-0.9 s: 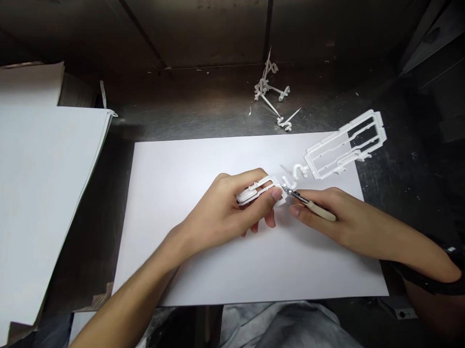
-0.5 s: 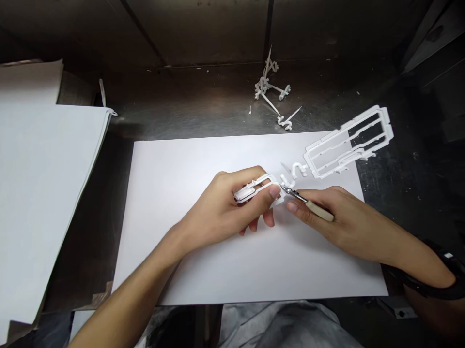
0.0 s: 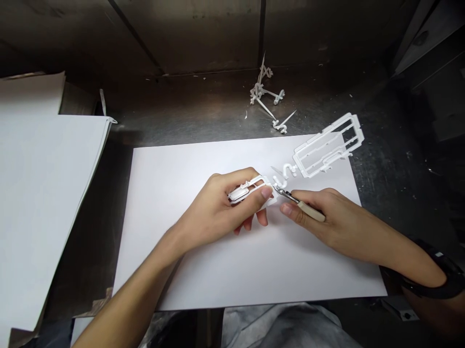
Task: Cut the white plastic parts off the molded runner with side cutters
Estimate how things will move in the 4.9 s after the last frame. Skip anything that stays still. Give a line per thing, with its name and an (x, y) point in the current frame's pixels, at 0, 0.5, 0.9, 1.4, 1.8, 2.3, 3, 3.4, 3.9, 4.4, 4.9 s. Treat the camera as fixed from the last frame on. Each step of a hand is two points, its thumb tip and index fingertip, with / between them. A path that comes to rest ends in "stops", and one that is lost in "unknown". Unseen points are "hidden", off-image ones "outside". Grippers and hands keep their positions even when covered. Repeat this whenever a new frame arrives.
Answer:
side cutters with cream handles: (299, 203) (300, 206) (300, 205) (316, 189) (308, 186) (307, 190) (327, 183) (330, 166) (349, 157) (346, 160) (347, 164)
white plastic slotted frame: (250, 189) (252, 193) (253, 192) (241, 183) (232, 204) (237, 209) stops
white plastic slotted frame: (328, 146) (324, 152) (325, 149) (244, 132) (244, 132) (244, 132) (287, 199) (282, 195) (265, 175) (260, 168) (214, 179)
curved white plastic runner: (286, 173) (286, 177) (286, 175) (242, 155) (242, 155) (244, 161) (276, 159) (288, 144) (256, 121) (252, 115) (203, 126)
left hand: (278, 200)/(266, 207) (281, 200)/(269, 210) (278, 202)/(268, 208) (260, 191)/(254, 195) (243, 197)/(232, 174) (240, 166)/(254, 156) (264, 168)/(285, 178) (279, 184)/(302, 181) (261, 166)/(273, 162) (254, 164)/(269, 155) (223, 156)/(241, 167)
right hand: (276, 209)/(296, 225) (278, 217)/(305, 234) (279, 208)/(301, 227) (294, 193)/(327, 212) (294, 190)/(323, 206) (294, 193)/(294, 198) (293, 187)/(298, 196) (292, 187)/(299, 197) (314, 166)/(313, 184) (313, 168)/(317, 191) (310, 171)/(318, 195)

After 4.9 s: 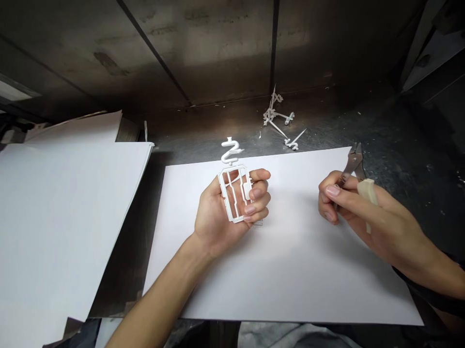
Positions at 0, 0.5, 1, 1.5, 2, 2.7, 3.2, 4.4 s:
side cutters with cream handles: (357, 179) (340, 184) (334, 196) (318, 205) (321, 215) (318, 216) (320, 206) (309, 210)
white plastic slotted frame: (237, 192) (242, 199) (266, 205) (269, 197) (272, 204) (272, 206) (265, 198) (257, 187)
curved white plastic runner: (231, 151) (239, 157) (278, 164) (297, 175) (305, 187) (303, 191) (241, 141) (241, 141)
left hand: (245, 173)/(260, 183) (250, 180)/(266, 189) (272, 176)/(271, 193) (289, 196)/(283, 195) (296, 205)/(290, 214) (293, 207)/(290, 215) (283, 191)/(283, 192) (251, 167)/(261, 179)
right hand: (322, 185)/(332, 208) (318, 193)/(305, 198) (309, 203)/(308, 208) (305, 212)/(310, 216) (303, 219)/(316, 235) (300, 225)/(327, 242) (299, 211)/(325, 230) (297, 212)/(321, 227)

